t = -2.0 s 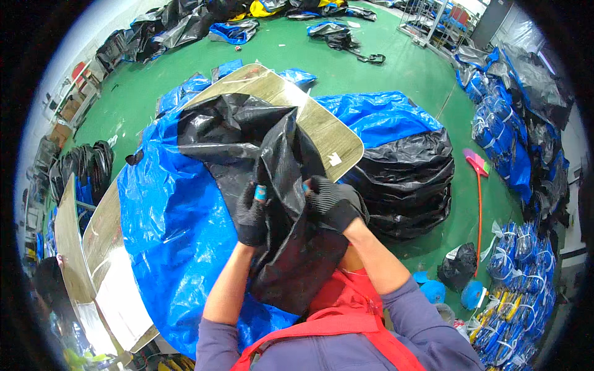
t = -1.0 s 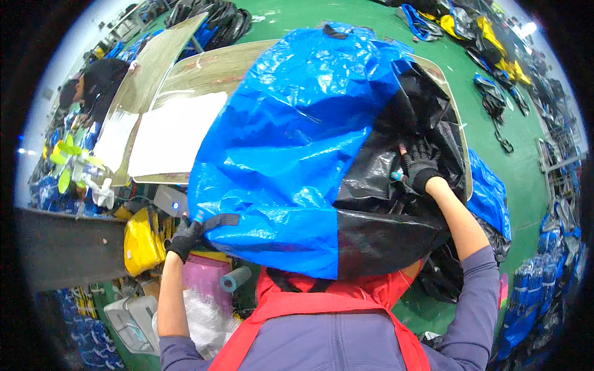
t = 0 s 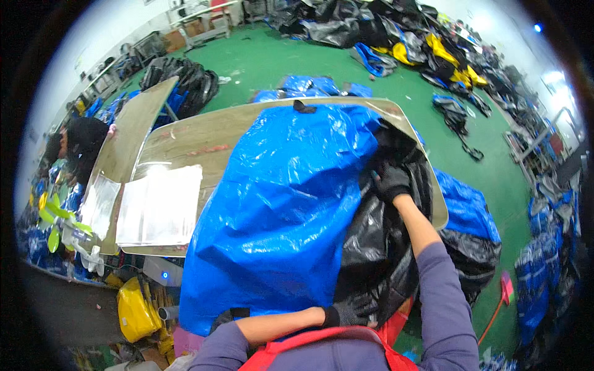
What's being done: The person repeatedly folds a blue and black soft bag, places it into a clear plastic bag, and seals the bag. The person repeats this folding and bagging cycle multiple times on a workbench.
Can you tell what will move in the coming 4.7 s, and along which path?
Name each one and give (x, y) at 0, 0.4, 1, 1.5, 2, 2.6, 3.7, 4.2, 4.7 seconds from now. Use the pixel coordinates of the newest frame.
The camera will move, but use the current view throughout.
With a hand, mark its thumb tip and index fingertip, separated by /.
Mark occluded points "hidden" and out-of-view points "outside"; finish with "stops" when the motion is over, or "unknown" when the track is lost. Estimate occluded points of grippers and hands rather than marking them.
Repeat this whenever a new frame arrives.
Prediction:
blue and black soft bag: (311, 218) (314, 208) (307, 211) (303, 200) (314, 204) (299, 222) (297, 222) (309, 217) (316, 215)
left hand: (356, 331)/(373, 322) (230, 156)/(238, 163) (191, 165)/(200, 164) (194, 123)/(194, 117) (262, 138)/(253, 114) (192, 312)/(190, 306) (163, 311)/(168, 303) (171, 288)/(163, 276) (337, 291)/(351, 281)
right hand: (373, 174)/(383, 161) (376, 179)/(385, 170) (384, 169)/(389, 158) (405, 163)/(411, 158) (373, 169)/(376, 141) (375, 173)/(378, 148) (380, 173)/(379, 150) (375, 173)/(377, 150) (372, 173)/(375, 151)

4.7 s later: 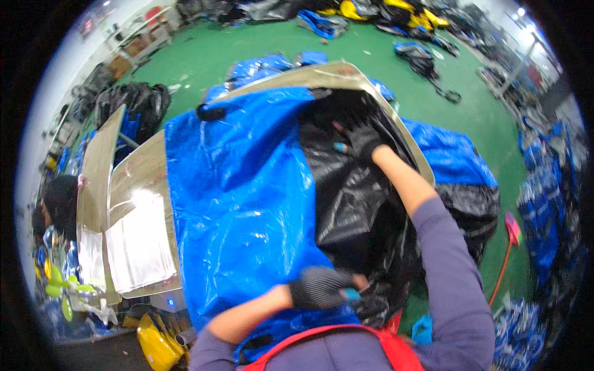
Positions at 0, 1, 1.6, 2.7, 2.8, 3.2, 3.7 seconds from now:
blue and black soft bag: (288, 209) (290, 186) (291, 232) (321, 226) (314, 226) (300, 201) (267, 223)
left hand: (326, 288)/(338, 274) (313, 192)/(308, 154) (250, 171)/(237, 152) (328, 187)/(326, 158) (357, 223)/(369, 191) (321, 242)/(336, 216) (167, 284)/(167, 280)
right hand: (337, 148)/(335, 122) (328, 86)/(326, 81) (353, 183)/(337, 168) (393, 276)/(378, 256) (392, 274)/(386, 265) (351, 176)/(361, 172) (359, 177)/(368, 175)

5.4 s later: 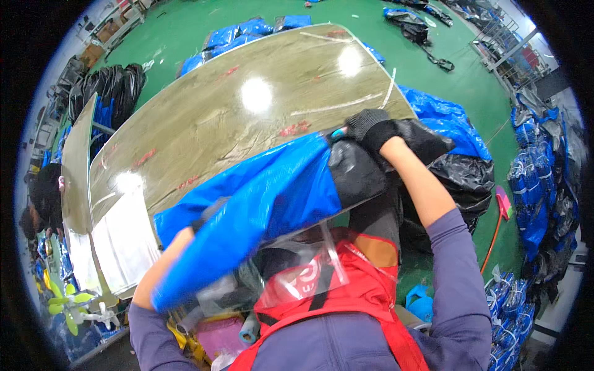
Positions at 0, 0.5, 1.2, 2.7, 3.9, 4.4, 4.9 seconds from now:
blue and black soft bag: (292, 190) (280, 184) (289, 180) (250, 187) (246, 191) (302, 163) (301, 166)
clear plastic bag: (278, 274) (260, 262) stops
left hand: (209, 245)/(212, 219) (164, 234)/(162, 232) (240, 212)/(225, 180) (350, 185)/(356, 161) (154, 212)/(157, 198) (308, 177)/(306, 139) (319, 165)/(310, 131)
right hand: (334, 137)/(347, 132) (339, 130)/(355, 126) (313, 171)/(306, 140) (316, 174)/(317, 136) (242, 187)/(238, 161) (262, 212)/(255, 188) (318, 178)/(317, 147)

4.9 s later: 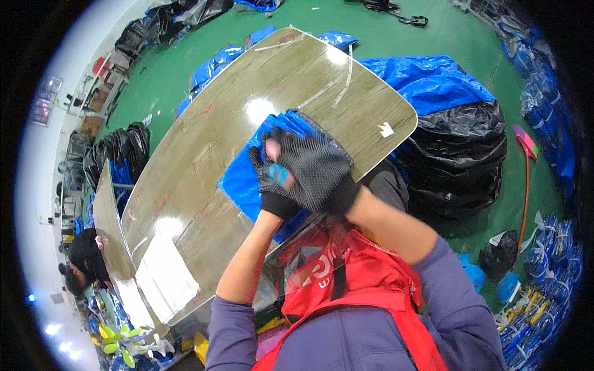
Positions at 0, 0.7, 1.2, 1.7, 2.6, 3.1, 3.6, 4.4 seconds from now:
blue and black soft bag: (278, 172) (297, 179) (336, 156) (356, 168) (309, 258) (307, 270) stops
clear plastic bag: (274, 269) (274, 269) (274, 269) (246, 237) (234, 222) (231, 226) (235, 217) (263, 187)
left hand: (301, 165)/(281, 137) (249, 155)/(254, 137) (271, 178)/(248, 151) (289, 201)/(270, 184) (274, 222)/(274, 210) (276, 249)/(273, 240) (279, 253)/(266, 239) (259, 243)/(245, 236)
right hand: (290, 179)/(281, 152) (351, 176)/(330, 152) (378, 149)/(362, 150) (388, 167)/(378, 162) (345, 242)/(336, 227) (304, 207)/(301, 208) (300, 207)/(304, 206) (333, 224)/(337, 223)

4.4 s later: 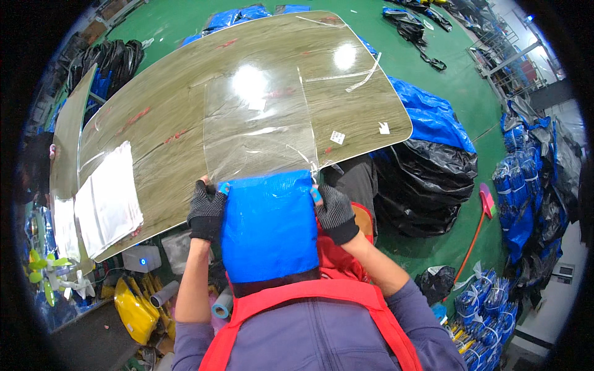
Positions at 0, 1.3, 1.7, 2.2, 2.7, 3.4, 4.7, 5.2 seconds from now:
blue and black soft bag: (269, 230) (273, 235) (282, 231) (280, 234) (276, 231) (291, 238) (279, 228) (274, 218)
clear plastic bag: (258, 130) (264, 165) (282, 197) (267, 196) (266, 181) (286, 203) (279, 222) (275, 226)
left hand: (225, 189)/(211, 178) (242, 235)/(237, 214) (263, 244)/(242, 232) (266, 262)/(254, 235) (247, 243)/(242, 219) (271, 275)/(264, 230) (254, 272)/(246, 241) (225, 179)/(213, 144)
right hand: (310, 191)/(312, 193) (305, 210)/(297, 200) (310, 232)/(312, 229) (318, 237)/(314, 209) (307, 239)/(302, 215) (317, 254)/(309, 223) (322, 250)/(306, 232) (335, 159)/(325, 149)

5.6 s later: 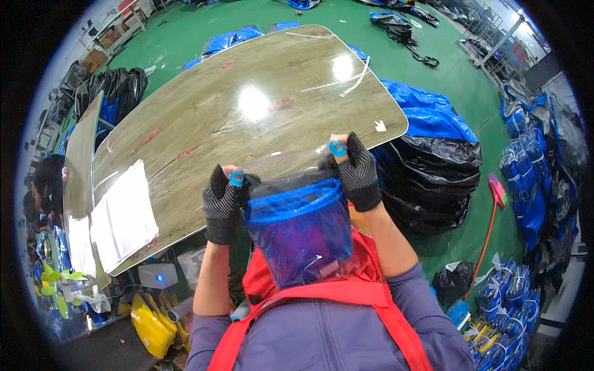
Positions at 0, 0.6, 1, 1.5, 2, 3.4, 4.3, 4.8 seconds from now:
blue and black soft bag: (299, 227) (322, 204) (292, 230) (292, 225) (293, 216) (290, 217) (287, 223) (292, 225)
clear plastic bag: (297, 215) (323, 193) (290, 216) (286, 209) (286, 199) (286, 205) (287, 217) (293, 219)
left hand: (239, 174)/(241, 176) (257, 148)/(251, 116) (249, 187)/(258, 189) (238, 166)/(246, 167) (230, 139)/(236, 139) (235, 149)/(245, 147) (223, 217)/(241, 207) (265, 200)/(257, 188)
right hand: (333, 147)/(333, 147) (287, 117)/(278, 120) (327, 167)/(314, 168) (307, 139)/(306, 145) (264, 119)/(250, 110) (257, 144)/(251, 137) (346, 185)/(328, 180) (343, 188)/(347, 164)

